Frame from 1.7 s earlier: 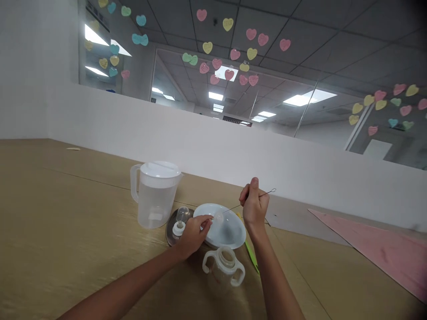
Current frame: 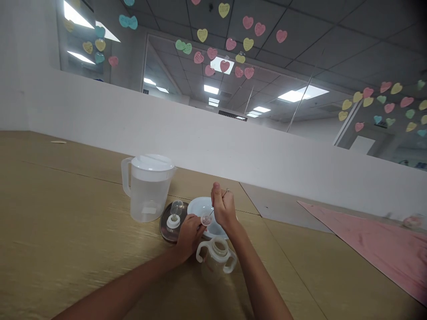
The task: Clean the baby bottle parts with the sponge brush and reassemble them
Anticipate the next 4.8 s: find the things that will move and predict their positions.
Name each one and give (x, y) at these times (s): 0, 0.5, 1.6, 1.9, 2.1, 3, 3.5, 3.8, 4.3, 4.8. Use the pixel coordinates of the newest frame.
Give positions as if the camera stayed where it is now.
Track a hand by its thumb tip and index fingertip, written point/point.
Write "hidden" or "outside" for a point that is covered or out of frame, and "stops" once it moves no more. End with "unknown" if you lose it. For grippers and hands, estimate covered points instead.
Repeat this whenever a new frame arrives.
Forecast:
thin wire straw brush: (216, 205) (218, 205) (222, 202) (221, 205) (221, 203) (210, 203) (211, 208) (205, 209) stops
left hand: (205, 220)/(204, 231) (209, 220)/(208, 230) (204, 221)/(206, 232) (205, 221)/(205, 233) (204, 221)/(204, 233) (204, 220)/(208, 231) (203, 220)/(207, 230) (203, 220)/(208, 227) (202, 219)/(206, 223) (203, 219)/(208, 221)
right hand: (214, 183)/(215, 205) (216, 183)/(217, 204) (222, 180)/(217, 203) (222, 180)/(218, 202) (222, 179)/(217, 202) (205, 186)/(208, 207) (210, 182)/(211, 208) (201, 189)/(205, 209) (190, 203)/(198, 222) (193, 205)/(188, 206)

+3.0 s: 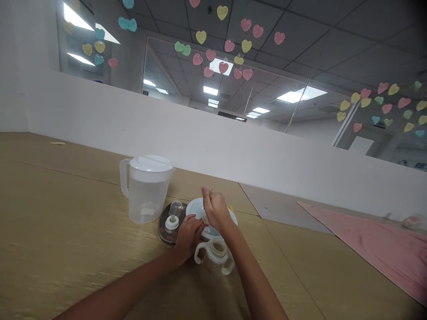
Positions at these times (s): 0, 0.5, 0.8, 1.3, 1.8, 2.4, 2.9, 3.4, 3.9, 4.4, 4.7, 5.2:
thin wire straw brush: (208, 204) (208, 209) (202, 210) (201, 212) (200, 210) (199, 212) (210, 212) (209, 213) (212, 214) (232, 203) (219, 214) (217, 218)
left hand: (203, 222)/(206, 232) (201, 221)/(205, 231) (202, 221)/(206, 228) (201, 221)/(205, 224) (202, 220)/(207, 223) (204, 222)/(206, 230) (206, 223)/(203, 235) (205, 222)/(204, 234) stops
right hand: (204, 187)/(207, 208) (208, 183)/(210, 209) (199, 190)/(204, 210) (188, 205)/(196, 223) (191, 206)/(186, 207) (192, 196)/(194, 207) (206, 181)/(207, 193) (200, 183)/(210, 203) (210, 176)/(219, 202) (264, 165)/(269, 195) (237, 191)/(237, 206) (227, 206)/(227, 219)

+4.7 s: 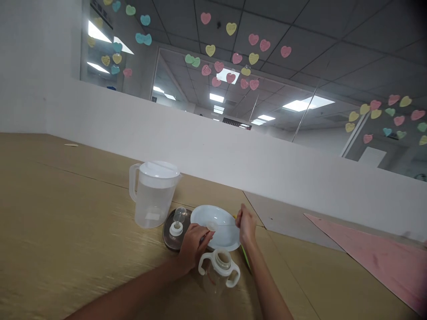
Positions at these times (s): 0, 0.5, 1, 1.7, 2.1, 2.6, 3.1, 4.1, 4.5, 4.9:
clear baby bottle with white handles: (219, 271) (219, 271) (219, 271) (219, 271) (219, 271) (220, 264) (215, 259) (213, 273) stops
thin wire straw brush: (225, 223) (222, 227) (210, 228) stops
clear bottle nipple with straw: (211, 228) (212, 229) (212, 229) (215, 222) (216, 231) (233, 209) (238, 219) (218, 243) (214, 239) (214, 240)
white screw collar ring: (176, 229) (176, 229) (176, 229) (176, 229) (176, 229) (176, 229) (176, 229) (184, 215) (204, 240) (205, 237)
left hand: (213, 231)/(212, 242) (214, 232)/(211, 244) (214, 233)/(211, 245) (213, 232)/(215, 235) (201, 238)/(210, 240) (220, 266)/(219, 249) (215, 256)/(214, 240) (180, 218)/(188, 212) (198, 243)/(204, 237) (197, 241)/(203, 232)
right hand: (243, 200)/(242, 215) (232, 215)/(232, 229) (234, 219)/(232, 226) (216, 222)/(210, 223) (217, 230)/(218, 239) (232, 214)/(227, 219) (234, 225)/(229, 231) (228, 234)/(221, 236) (212, 245)/(209, 226) (206, 241)/(211, 225)

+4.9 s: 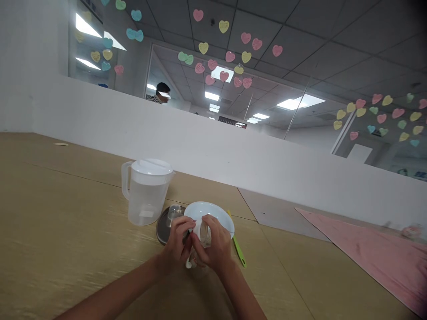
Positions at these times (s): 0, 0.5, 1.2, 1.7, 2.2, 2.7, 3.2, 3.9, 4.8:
clear baby bottle with white handles: (197, 257) (197, 257) (197, 257) (197, 257) (205, 251) (201, 252) (200, 252) (202, 252) (205, 256)
clear bottle nipple with straw: (205, 233) (204, 236) (200, 241) (201, 235) (215, 226) (210, 233) stops
white screw collar ring: (196, 230) (201, 236) (198, 241) (199, 236) (216, 234) (206, 243) stops
left hand: (189, 234)/(194, 225) (192, 235)/(199, 221) (198, 233)/(203, 231) (196, 226)/(201, 223) (208, 258)/(210, 231) (207, 257)/(203, 229) (207, 258)/(204, 236) (206, 256)/(203, 224) (208, 256)/(204, 235)
right hand: (197, 234)/(202, 218) (194, 235)/(203, 221) (191, 240)/(197, 226) (193, 232)/(196, 223) (215, 234)/(221, 226) (216, 236)/(212, 234) (219, 234)/(214, 237) (217, 230)/(210, 225) (219, 224)/(208, 221)

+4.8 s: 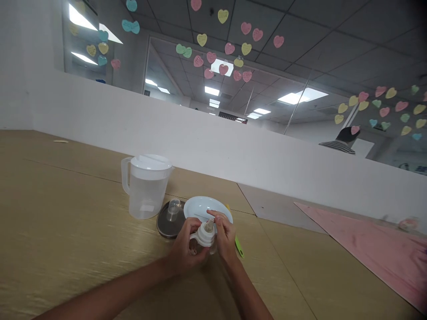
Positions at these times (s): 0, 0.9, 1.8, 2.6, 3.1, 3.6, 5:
clear dome bottle cap: (173, 210) (173, 210) (173, 210) (173, 210) (173, 210) (176, 207) (211, 224)
left hand: (207, 247)/(203, 227) (206, 249)/(200, 235) (206, 247)/(209, 228) (203, 247)/(206, 219) (201, 249)/(206, 220) (175, 211)/(182, 199) (195, 241)/(202, 216)
right hand: (217, 217)/(207, 214) (211, 230)/(206, 226) (214, 234)/(210, 230) (210, 234)/(212, 217) (204, 229)/(210, 218) (203, 229)/(209, 219) (206, 233)/(213, 215)

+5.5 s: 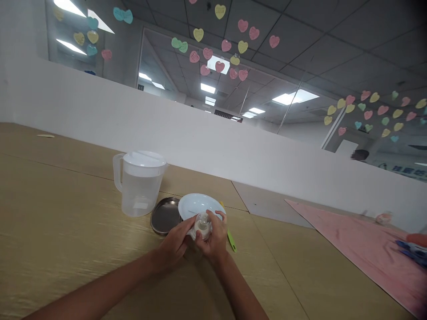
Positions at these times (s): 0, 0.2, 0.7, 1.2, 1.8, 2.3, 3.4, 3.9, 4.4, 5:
clear dome bottle cap: (204, 221) (204, 221) (205, 221) (208, 219) (207, 220) (207, 220) (218, 213) (217, 215) (216, 217) (214, 217)
right hand: (199, 230)/(206, 212) (199, 231)/(205, 213) (199, 230)/(205, 214) (201, 223)/(209, 212) (201, 222)/(209, 213) (203, 222)/(212, 211) (219, 217)/(224, 202) (219, 210)/(223, 203) (218, 211)/(217, 208) (219, 210)/(215, 210)

